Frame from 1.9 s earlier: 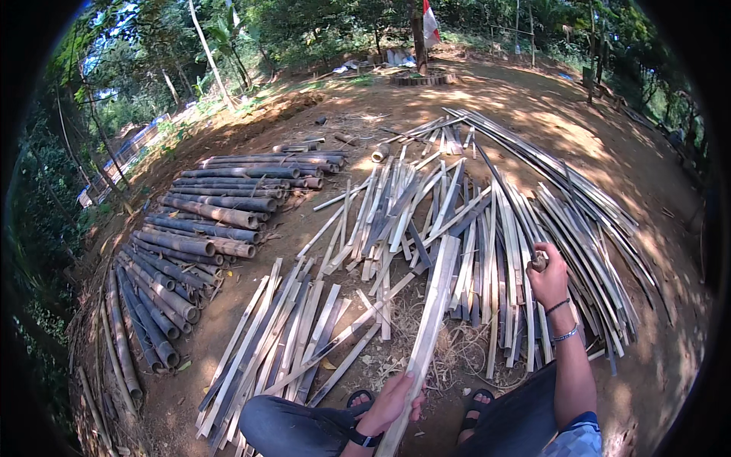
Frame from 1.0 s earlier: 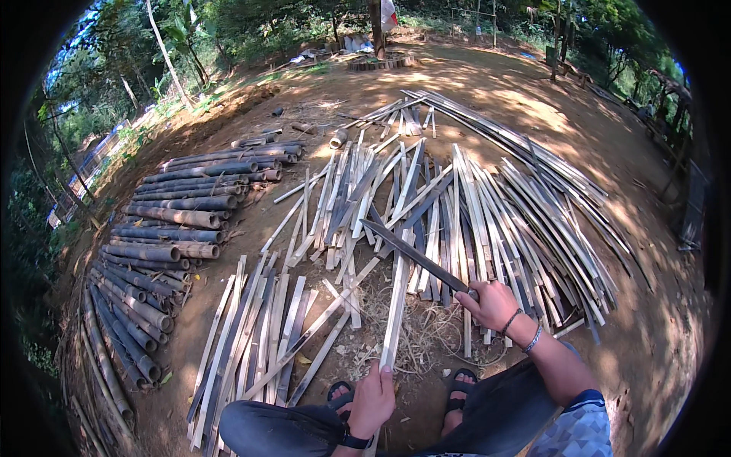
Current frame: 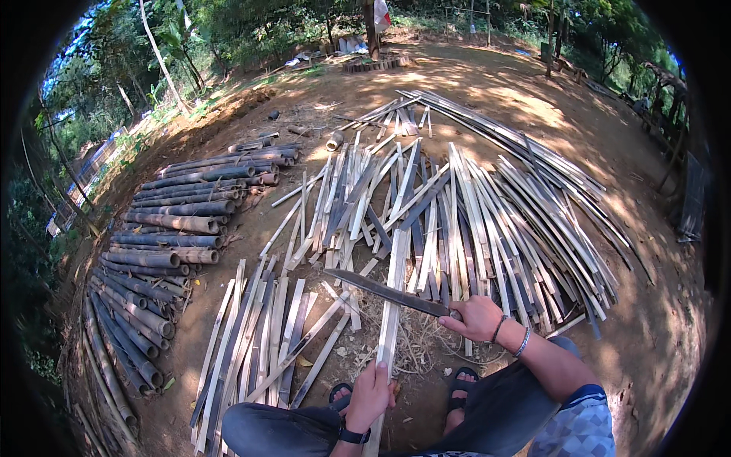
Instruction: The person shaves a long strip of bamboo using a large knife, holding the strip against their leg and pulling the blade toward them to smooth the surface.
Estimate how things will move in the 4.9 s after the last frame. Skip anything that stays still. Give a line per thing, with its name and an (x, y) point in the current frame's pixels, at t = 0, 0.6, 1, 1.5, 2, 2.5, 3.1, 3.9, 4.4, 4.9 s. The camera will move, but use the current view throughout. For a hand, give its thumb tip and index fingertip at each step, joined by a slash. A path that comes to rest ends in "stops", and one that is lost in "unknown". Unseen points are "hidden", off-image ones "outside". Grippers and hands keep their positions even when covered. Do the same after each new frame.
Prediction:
large dark-bladed knife: (395, 296) (393, 298) (391, 307) (400, 275) (401, 274) (401, 275) (404, 270) (407, 259) (415, 243) (418, 241)
right hand: (440, 318)/(458, 312) (437, 321)/(458, 315) (438, 316)/(456, 311) (442, 305)/(460, 303) (444, 301)/(462, 299) (445, 296)/(463, 297) (448, 288)/(465, 290) (445, 286)/(464, 288) (448, 278)/(464, 282) (451, 272)/(470, 279)

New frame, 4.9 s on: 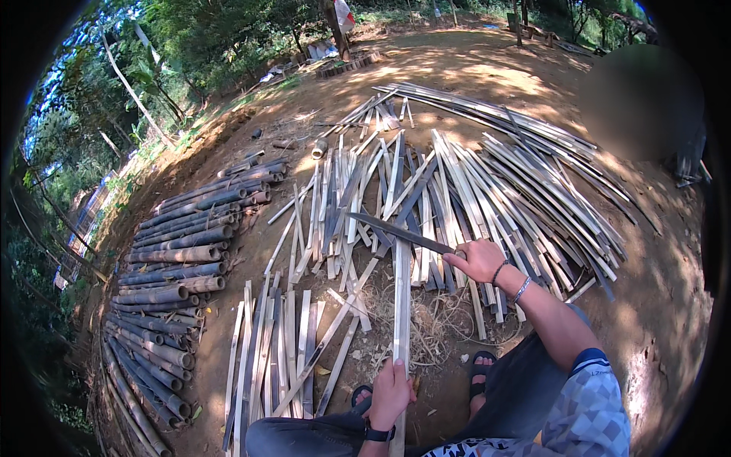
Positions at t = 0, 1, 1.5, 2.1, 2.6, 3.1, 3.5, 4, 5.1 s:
large dark-bladed knife: (407, 235) (382, 342) (381, 348) (381, 331) (383, 308) (386, 322) (382, 303) (384, 317) (378, 331)
long bamboo strip: (401, 334) (372, 332) (376, 334) (380, 338) stops
left hand: (397, 362)/(405, 370) (381, 367)/(387, 369) (392, 369)/(389, 369) (400, 369)/(393, 372) (402, 367)/(397, 367) stops
right hand: (444, 260)/(466, 264) (441, 350)/(463, 333) (435, 348)/(454, 329) (434, 332)/(452, 319) (434, 327)/(451, 313) (437, 331)/(455, 317) (433, 321)/(448, 307) (433, 322)/(453, 310) (430, 332)/(449, 318)

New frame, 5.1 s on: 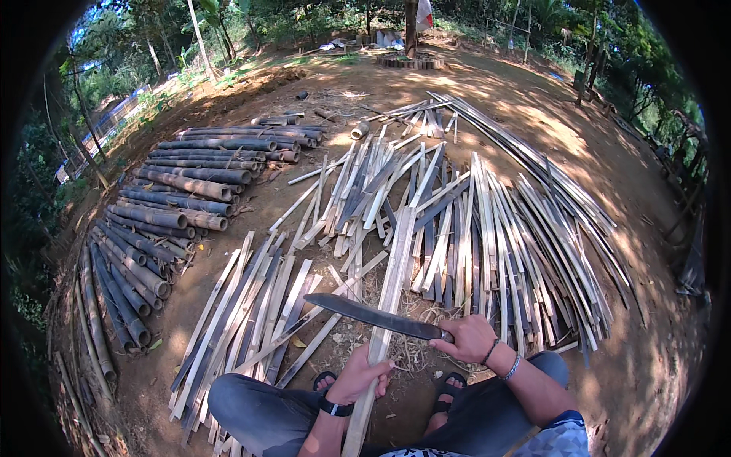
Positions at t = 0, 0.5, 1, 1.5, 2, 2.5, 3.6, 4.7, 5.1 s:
large dark-bladed knife: (380, 319) (393, 283) (384, 318) (416, 255) (418, 275) (474, 293) (451, 271) (457, 255) (448, 264)
long bamboo strip: (384, 326) (388, 322) (384, 324) (396, 322) (402, 325) (429, 368) (420, 347) stops
left hand: (393, 364)/(390, 358) (394, 365)/(390, 358) (392, 368)/(388, 362) (398, 372)/(396, 366) (403, 386)/(399, 378) (415, 424)/(412, 416) (410, 401)/(403, 396) stops
right hand: (431, 336)/(450, 329) (437, 318)/(453, 312) (435, 331)/(453, 322) (449, 303)/(463, 300) (468, 314)/(485, 309) (500, 346)/(515, 348) (481, 310)/(496, 314) (486, 293)/(498, 300) (480, 303)/(495, 307)

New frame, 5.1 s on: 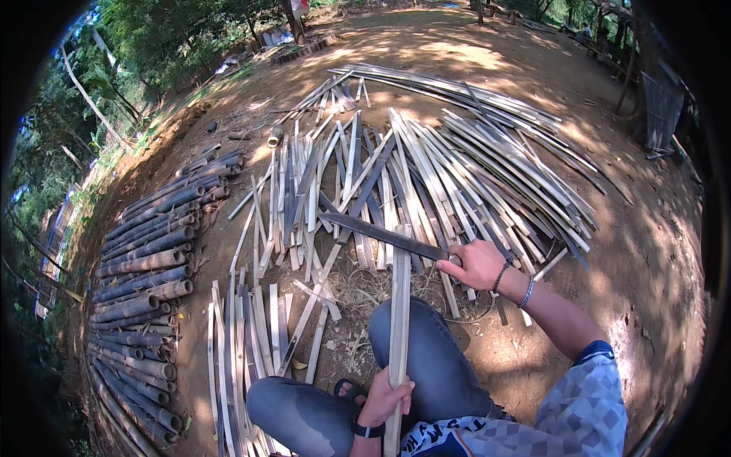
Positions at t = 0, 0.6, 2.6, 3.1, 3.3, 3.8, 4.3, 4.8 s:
large dark-bladed knife: (392, 238) (464, 226) (380, 174) (408, 174) (418, 170) (413, 193) (393, 199) (392, 199)
long bamboo strip: (400, 331) (399, 329) (396, 304) (392, 302) (397, 301) (385, 312) (235, 293) (258, 261)
left hand: (414, 381)/(407, 379) (415, 388)/(406, 384) (417, 389)/(386, 399) (413, 386)/(382, 387) (415, 396)/(384, 385) (388, 434)/(392, 430) (213, 280)/(260, 297) (234, 232)/(278, 243)
right hand: (440, 264)/(461, 259) (476, 257)/(481, 275) (398, 257)/(385, 272) (405, 243)/(405, 243) (409, 240)/(411, 239) (401, 226)/(393, 233) (388, 228)/(379, 234) (390, 230)/(381, 240)

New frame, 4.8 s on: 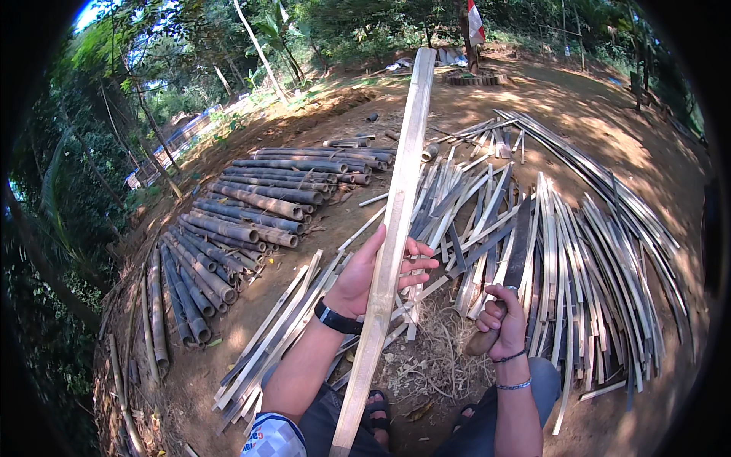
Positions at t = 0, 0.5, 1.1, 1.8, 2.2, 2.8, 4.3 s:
large dark-bladed knife: (515, 260) (523, 262) (510, 250) (493, 243) (524, 230) (542, 224) (402, 310)
long bamboo strip: (389, 257) (410, 189) (346, 152) (302, 174) (274, 215) (277, 253) (338, 340)
left hand: (381, 223)/(413, 251) (398, 139)/(428, 153) (324, 140)/(359, 148) (311, 187)/(347, 185) (240, 194)/(283, 194) (229, 229)/(232, 236) (352, 324)/(344, 316)
right hand: (501, 287)/(489, 291) (504, 288)/(494, 292) (479, 293)/(481, 295) (460, 297)/(465, 295) (491, 288)/(496, 282) (500, 287)/(505, 279) (416, 367)/(420, 372)

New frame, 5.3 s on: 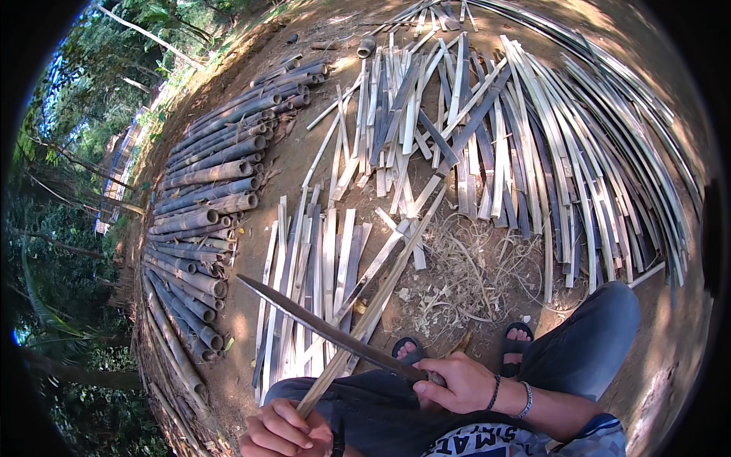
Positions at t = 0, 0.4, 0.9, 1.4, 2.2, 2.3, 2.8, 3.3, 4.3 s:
large dark-bladed knife: (340, 338) (355, 316) (337, 340) (362, 306) (350, 311) (322, 341) (386, 280) (380, 278) (392, 266)
left hand: outside outside/(292, 449) outside/(292, 447) outside/(294, 443) outside/(297, 444) outside/(299, 444) outside/(303, 444) outside/(299, 439) outside/(307, 434)
right hand: (415, 385)/(423, 380) (417, 364)/(426, 370) (412, 382)/(422, 378) (413, 363)/(424, 363) (406, 372)/(418, 370) (403, 388)/(415, 378) (427, 329)/(431, 338) (419, 333)/(433, 343) (430, 311)/(440, 324)

